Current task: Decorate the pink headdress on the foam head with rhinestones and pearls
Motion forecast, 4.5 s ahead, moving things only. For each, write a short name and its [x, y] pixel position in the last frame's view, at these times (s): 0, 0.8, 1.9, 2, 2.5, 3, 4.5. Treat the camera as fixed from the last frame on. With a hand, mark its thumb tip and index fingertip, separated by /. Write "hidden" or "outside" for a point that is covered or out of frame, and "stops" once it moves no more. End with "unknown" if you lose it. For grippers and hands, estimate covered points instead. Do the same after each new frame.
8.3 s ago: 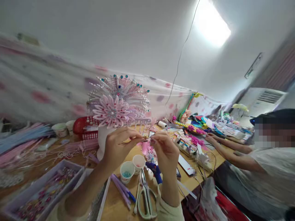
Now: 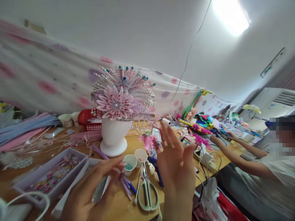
left hand: [120, 177]/[121, 163] [126, 177]/[129, 183] [141, 191]/[142, 194] [137, 193]/[137, 198] [121, 195]/[121, 215] [129, 201]/[131, 210] [118, 185]/[122, 179]
right hand: [193, 140]/[171, 132] [152, 166]/[128, 180] [140, 192]/[117, 180] [141, 187]/[116, 177] [139, 187]/[120, 176] [129, 207]/[118, 182] [155, 180]/[132, 174]

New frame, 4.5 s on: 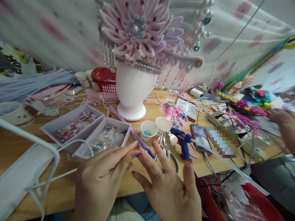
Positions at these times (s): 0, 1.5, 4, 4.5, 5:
left hand: [135, 150]/[141, 145] [273, 200]/[288, 207] unknown

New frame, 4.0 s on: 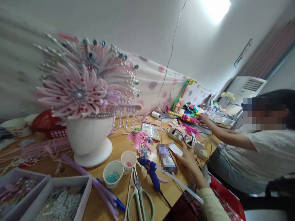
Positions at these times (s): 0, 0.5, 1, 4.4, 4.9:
right hand: [175, 152]/[182, 143] [228, 155]/[222, 153] outside unknown

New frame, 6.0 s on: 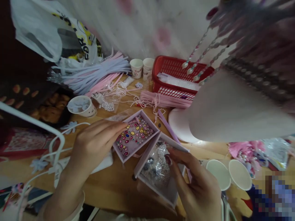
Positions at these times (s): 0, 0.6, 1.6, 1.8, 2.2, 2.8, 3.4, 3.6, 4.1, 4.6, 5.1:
dark blue oval rhinestone: [127, 136] [127, 136] [162, 159] [163, 152] [170, 158] [168, 156] [165, 156] [165, 156] [166, 155] [165, 149] [165, 148]
left hand: [121, 129]/[132, 128] [122, 132]/[121, 138] [160, 156]/[160, 164] [160, 154]/[164, 158] [143, 142]/[154, 140] [126, 131]/[130, 135] [133, 128]/[137, 130] [131, 129]/[136, 131] [129, 129]/[134, 132] [132, 129]/[136, 132] [152, 163]/[162, 164]
right hand: [171, 162]/[167, 154] [170, 164]/[163, 155] [162, 160]/[155, 168] [164, 156]/[160, 159] [168, 159]/[167, 156] [167, 157]/[168, 154] [164, 157]/[164, 153] [164, 158]/[165, 154] [165, 158]/[165, 153] [165, 155]/[167, 144] [166, 151]/[163, 149]

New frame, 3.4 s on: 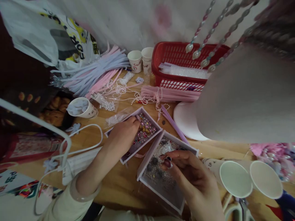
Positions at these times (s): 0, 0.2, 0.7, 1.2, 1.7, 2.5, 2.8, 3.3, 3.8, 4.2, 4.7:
dark blue oval rhinestone: [168, 159] [168, 159] [169, 158] [168, 152] [168, 150] [168, 148] [170, 149] [170, 148] [171, 150] stops
turquoise oval rhinestone: hidden hidden hidden hidden [162, 173] [167, 161] [169, 161] [169, 161] [170, 161] stops
left hand: [135, 127]/[139, 129] [132, 128]/[138, 129] [131, 128]/[137, 131] [133, 128]/[138, 131] [153, 167]/[164, 170] [132, 126]/[132, 127] [130, 126]/[133, 128] [123, 129]/[124, 128] [119, 129]/[123, 130] [121, 131]/[124, 134] [128, 128]/[130, 127]
right hand: [167, 160]/[166, 156] [167, 161]/[167, 157] [168, 161]/[167, 157] [168, 158]/[170, 146] [168, 154]/[165, 152] [183, 153]/[170, 145] [184, 152]/[171, 145] [185, 152]/[170, 145] [184, 155]/[171, 145] stops

